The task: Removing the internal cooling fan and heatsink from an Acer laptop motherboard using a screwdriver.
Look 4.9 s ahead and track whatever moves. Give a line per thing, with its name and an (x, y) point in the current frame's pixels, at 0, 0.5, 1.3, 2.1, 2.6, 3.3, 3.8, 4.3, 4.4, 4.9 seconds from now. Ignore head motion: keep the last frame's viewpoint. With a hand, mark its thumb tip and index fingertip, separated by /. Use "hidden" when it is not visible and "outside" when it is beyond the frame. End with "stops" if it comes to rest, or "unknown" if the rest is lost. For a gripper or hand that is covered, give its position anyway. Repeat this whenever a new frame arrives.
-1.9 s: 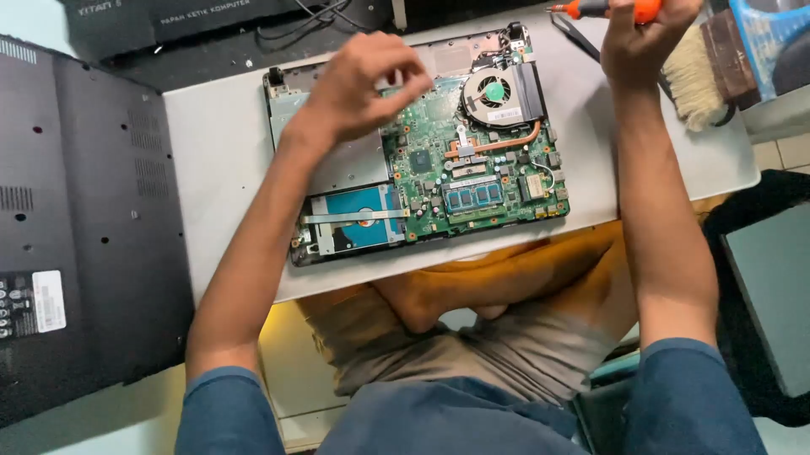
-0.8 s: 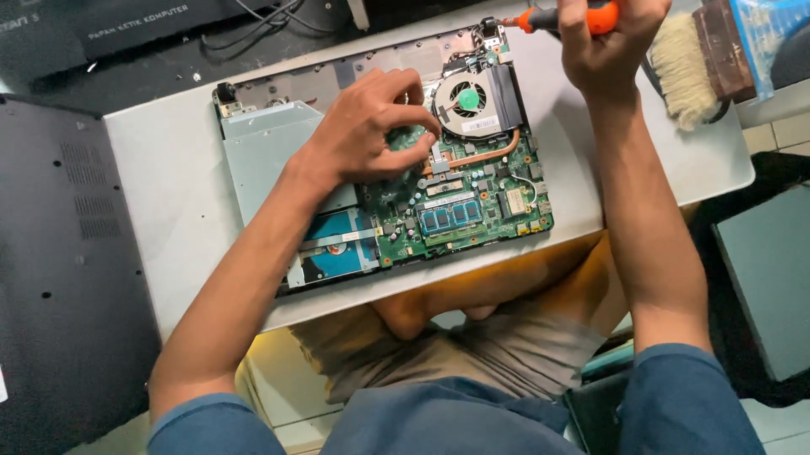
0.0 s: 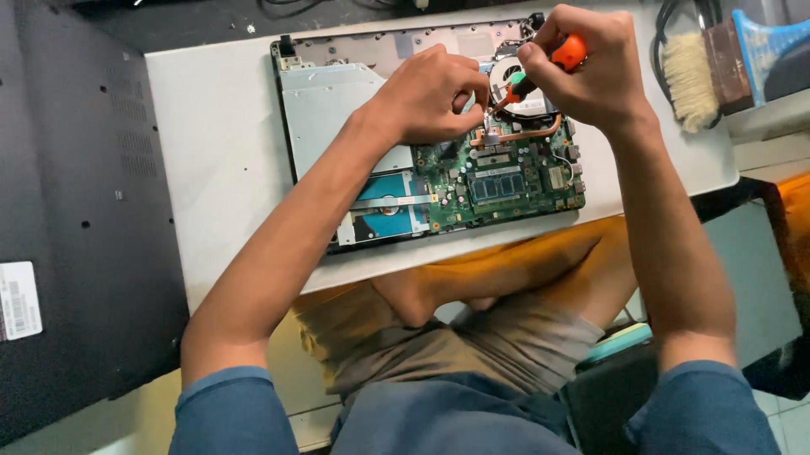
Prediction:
orange and black screwdriver: (532, 81) (531, 76) (526, 74) (502, 71) (514, 61) (516, 80) (528, 67) (522, 68) (519, 59) (514, 66)
left hand: (476, 109)/(478, 115) (476, 108)/(480, 114) (478, 107)/(480, 113) (483, 107)/(483, 110) (482, 100)/(480, 101) (481, 104)/(485, 102) (477, 103)/(488, 104) (484, 97)/(490, 101) (490, 95)/(490, 100) (481, 97)/(477, 105)
right hand: (526, 50)/(543, 62) (517, 53)/(535, 62) (505, 59)/(524, 63) (496, 96)/(530, 84) (479, 72)/(483, 50) (498, 78)/(520, 63) (501, 73)/(526, 53) (498, 73)/(503, 43) (501, 82)/(499, 47) (488, 62)/(518, 42)

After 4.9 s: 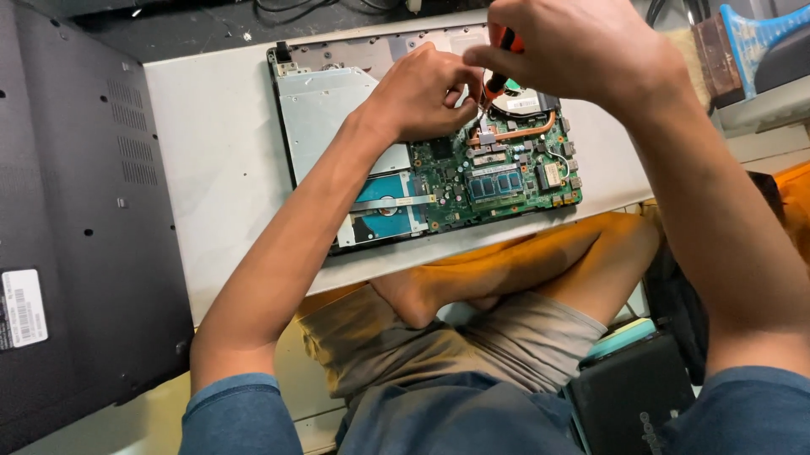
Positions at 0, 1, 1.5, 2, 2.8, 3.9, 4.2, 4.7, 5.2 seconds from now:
orange and black screwdriver: (502, 70) (514, 72) (510, 74) (505, 75) (508, 63) (513, 69) (504, 70) (521, 71) (498, 108)
right hand: (477, 67)/(506, 46) (492, 66)/(519, 50) (489, 63)/(515, 56) (499, 93)/(501, 57) (482, 77)/(512, 54) (497, 81)/(506, 56) (492, 85)/(501, 51) (524, 82)/(522, 57) (499, 119)/(500, 94)

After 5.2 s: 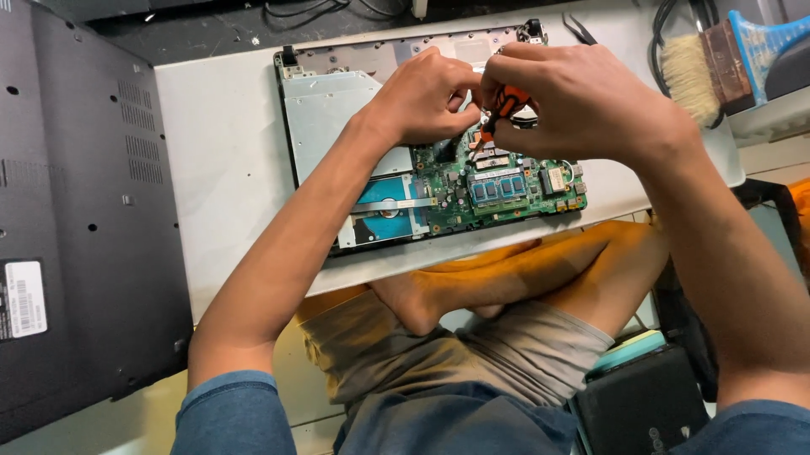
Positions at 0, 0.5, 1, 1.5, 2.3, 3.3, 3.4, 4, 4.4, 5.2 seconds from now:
orange and black screwdriver: (499, 114) (494, 123) (489, 136) (494, 126) (494, 110) (490, 110) (494, 108) (492, 106) (551, 91) (557, 107)
left hand: (474, 105)/(474, 115) (470, 106)/(476, 116) (476, 123)/(459, 117) (464, 108)/(482, 109) (474, 109)/(461, 113) (472, 109)/(469, 112) (472, 111)/(472, 111) (466, 112)/(459, 115) (469, 107)/(473, 112) (472, 103)/(465, 114)
right hand: (499, 124)/(501, 99) (492, 133)/(538, 127) (479, 143)/(469, 138) (490, 136)/(469, 102) (476, 121)/(486, 99) (479, 129)/(494, 108) (474, 117)/(493, 101) (481, 118)/(483, 103) (542, 112)/(542, 86) (527, 118)/(548, 123)

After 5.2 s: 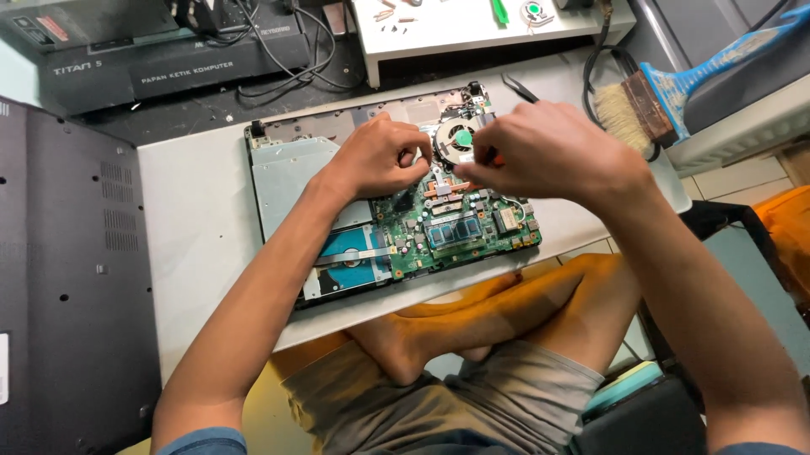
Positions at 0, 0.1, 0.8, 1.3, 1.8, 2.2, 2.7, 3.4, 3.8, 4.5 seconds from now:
orange and black screwdriver: (494, 158) (478, 165) stops
right hand: (468, 170)/(490, 172) (467, 169)/(494, 178) (476, 176)/(502, 179) (443, 153)/(455, 152) (464, 176)/(475, 145) (457, 164)/(483, 144) (482, 174)/(477, 148) (482, 177)/(481, 149) (471, 183)/(476, 148) (457, 172)/(483, 154)

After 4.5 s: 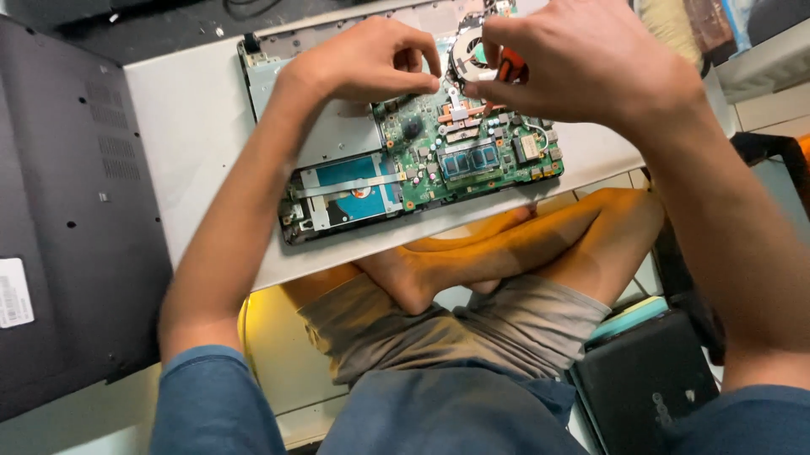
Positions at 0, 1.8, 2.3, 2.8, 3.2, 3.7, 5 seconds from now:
orange and black screwdriver: (506, 73) (526, 81) outside (590, 18) (595, 19) (591, 26) hidden
left hand: (438, 86)/(433, 86) (457, 78)/(460, 51) (480, 104)/(472, 31) (484, 99)/(464, 35) (479, 97)/(469, 34) (477, 84)/(467, 21) (479, 94)/(469, 23)
right hand: (479, 85)/(509, 65) (513, 84)/(507, 53) outside outside outside outside (546, 53)/(582, 55)

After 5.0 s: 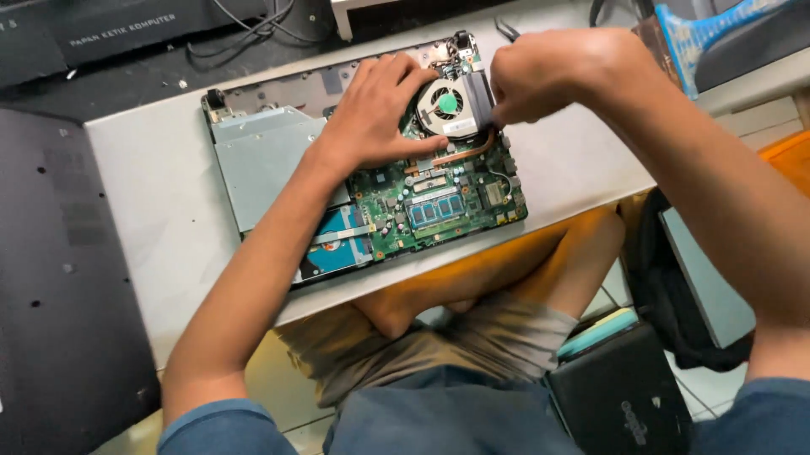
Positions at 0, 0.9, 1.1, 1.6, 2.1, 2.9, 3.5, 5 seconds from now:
orange and black screwdriver: hidden (527, 115) (528, 109) (533, 108) (512, 101) (531, 107) (532, 112) (525, 90)
left hand: (445, 145)/(434, 78) (442, 144)/(427, 76) (443, 148)/(428, 80) (225, 20)/(232, 41) (162, 84)/(158, 91) (444, 48)/(454, 47) outside (475, 130)/(473, 93)
right hand: (504, 114)/(538, 115) (518, 99)/(561, 108) (523, 129)/(530, 102) (525, 127)/(522, 95) (485, 91)/(513, 91) (517, 111)/(527, 94) (513, 119)/(522, 92) (496, 90)/(525, 77)

